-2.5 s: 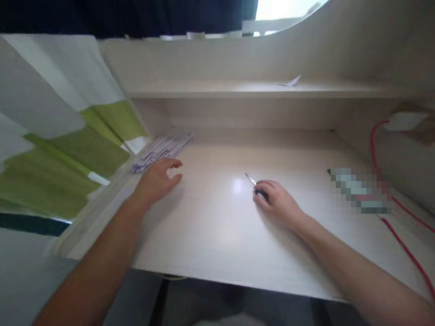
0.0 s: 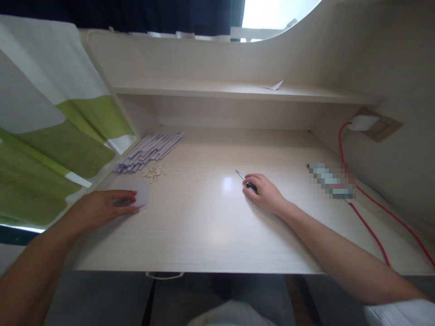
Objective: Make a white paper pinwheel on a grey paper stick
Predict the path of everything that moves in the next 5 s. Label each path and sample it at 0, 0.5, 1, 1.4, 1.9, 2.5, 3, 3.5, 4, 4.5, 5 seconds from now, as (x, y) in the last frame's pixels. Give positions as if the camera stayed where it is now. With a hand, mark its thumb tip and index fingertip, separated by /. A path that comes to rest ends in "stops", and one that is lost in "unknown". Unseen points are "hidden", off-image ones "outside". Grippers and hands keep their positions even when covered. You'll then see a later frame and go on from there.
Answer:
white square paper sheet: (133, 193) (133, 197) (188, 142) (223, 170) (228, 177) (226, 187) (228, 197) (230, 201) (231, 200) (231, 203) (231, 207)
left hand: (139, 204)/(136, 196) (129, 199)/(129, 200) (193, 150)/(188, 146) (213, 172)/(212, 173) (218, 173)/(216, 174) (219, 179)/(216, 184) (222, 185)/(218, 189) (228, 195)/(227, 199) (230, 197)/(231, 198) (228, 196)/(229, 202) (229, 200)/(228, 203)
right hand: (246, 188)/(243, 186) (246, 188)/(243, 186) (246, 188)/(243, 184) (251, 183)/(250, 177) (247, 181)/(245, 181) (245, 184)/(241, 173) (243, 200)/(240, 198) (240, 201)/(240, 200) (240, 196)/(241, 198) (238, 200)/(242, 200) (238, 204)/(242, 203)

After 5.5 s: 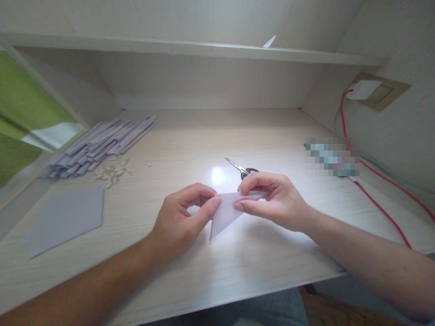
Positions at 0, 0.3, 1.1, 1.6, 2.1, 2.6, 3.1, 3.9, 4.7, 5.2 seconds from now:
white square paper sheet: (226, 210) (226, 212) (228, 205) (228, 208) (228, 212) (233, 215) (234, 207) (225, 195) (216, 185) (208, 179)
left hand: (221, 201)/(220, 206) (220, 202)/(220, 207) (215, 200)/(215, 203) (217, 202)/(215, 205) (220, 205)/(221, 212) (224, 210)/(221, 222) (226, 207)/(219, 222) (226, 205)/(221, 224) (218, 195)/(210, 212) (209, 184)/(201, 203)
right hand: (236, 207)/(243, 201) (236, 208)/(243, 202) (239, 198)/(242, 185) (239, 193)/(241, 192) (239, 189)/(241, 194) (241, 185)/(244, 191) (231, 197)/(238, 208) (227, 215)/(235, 222) (227, 204)/(235, 216) (231, 202)/(234, 214)

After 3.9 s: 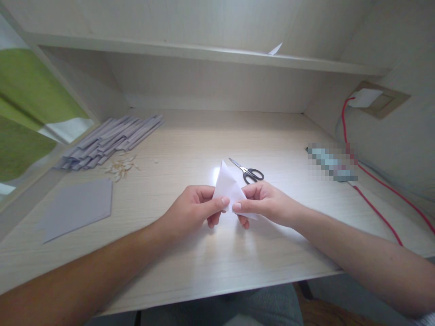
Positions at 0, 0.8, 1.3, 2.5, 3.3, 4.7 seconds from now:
white square paper sheet: (229, 191) (221, 182) (214, 176) (235, 202) (237, 213) (231, 191)
left hand: (230, 201)/(224, 219) (222, 191)/(214, 207) (214, 181)/(207, 198) (232, 206)/(228, 220) (235, 217)/(226, 231) (222, 192)/(217, 187)
right hand: (231, 209)/(238, 218) (232, 199)/(238, 212) (235, 198)/(237, 210) (237, 193)/(239, 201) (241, 188)/(241, 197) (237, 191)/(236, 182)

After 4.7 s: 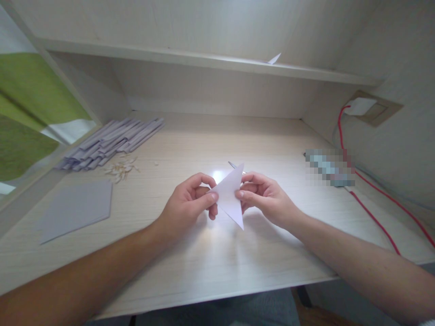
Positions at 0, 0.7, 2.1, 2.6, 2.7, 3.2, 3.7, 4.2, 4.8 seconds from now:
white square paper sheet: (230, 195) (222, 185) (230, 193) (237, 204) (237, 205) (230, 203) (232, 203) (234, 211) (234, 197)
left hand: (221, 195)/(217, 190) (218, 185)/(213, 195) (223, 196)/(219, 195) (240, 230)/(231, 211) (239, 228)/(231, 208) (220, 198)/(223, 199) (216, 196)/(222, 194) (213, 203)/(230, 209) (228, 205)/(228, 213)
right hand: (236, 194)/(235, 186) (231, 205)/(233, 210) (240, 192)/(236, 168) (231, 200)/(239, 194) (230, 202)/(238, 194) (232, 201)/(234, 194) (242, 201)/(235, 193) (233, 203)/(231, 197) (237, 189)/(237, 194)

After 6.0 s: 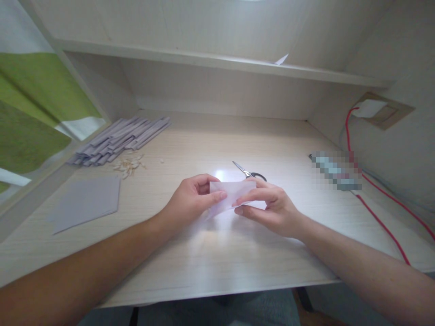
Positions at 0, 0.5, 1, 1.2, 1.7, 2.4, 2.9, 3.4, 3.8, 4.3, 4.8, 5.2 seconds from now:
white square paper sheet: (231, 196) (229, 200) (225, 205) (229, 202) (230, 204) (231, 208) (232, 211) (233, 214) (234, 212) (236, 217) stops
left hand: (229, 196)/(225, 191) (224, 194)/(224, 196) (226, 193)/(226, 197) (228, 196)/(229, 200) (229, 195)/(234, 201) (230, 200)/(230, 208) (231, 202)/(228, 214) (232, 203)/(231, 215) (231, 203)/(230, 214) (233, 205)/(229, 218) (234, 205)/(233, 216) (234, 209)/(234, 219)
right hand: (237, 210)/(233, 207) (238, 215)/(231, 213) (238, 225)/(231, 223) (238, 212)/(234, 212) (235, 209)/(238, 211) (238, 199)/(238, 200) (238, 199)/(238, 203) (238, 201)/(237, 203) (239, 200)/(237, 202) (238, 202)/(240, 206) (237, 203)/(238, 207) (237, 205)/(241, 210)

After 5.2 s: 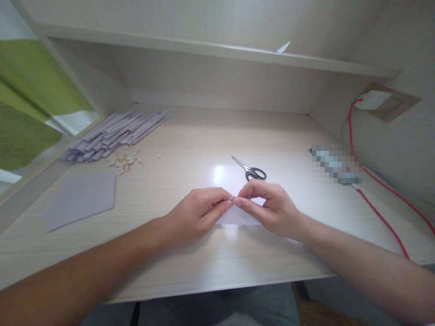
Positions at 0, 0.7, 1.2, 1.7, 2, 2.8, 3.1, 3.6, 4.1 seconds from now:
white square paper sheet: (235, 215) (234, 206) (237, 212) (237, 214) (237, 215) (227, 196) (227, 194) (228, 191) (222, 185)
left hand: (233, 205)/(233, 215) (230, 195)/(231, 205) (232, 199)/(234, 208) (233, 201)/(232, 213) (233, 202)/(232, 213) (224, 185)/(226, 195) (224, 187)/(226, 194) (225, 189)/(224, 192) (221, 183)/(220, 185)
right hand: (236, 201)/(241, 206) (239, 193)/(240, 201) (237, 196)/(240, 202) (236, 198)/(240, 205) (236, 198)/(242, 205) (234, 204)/(237, 210) (236, 197)/(241, 205) (241, 193)/(244, 193) (245, 187)/(247, 184)

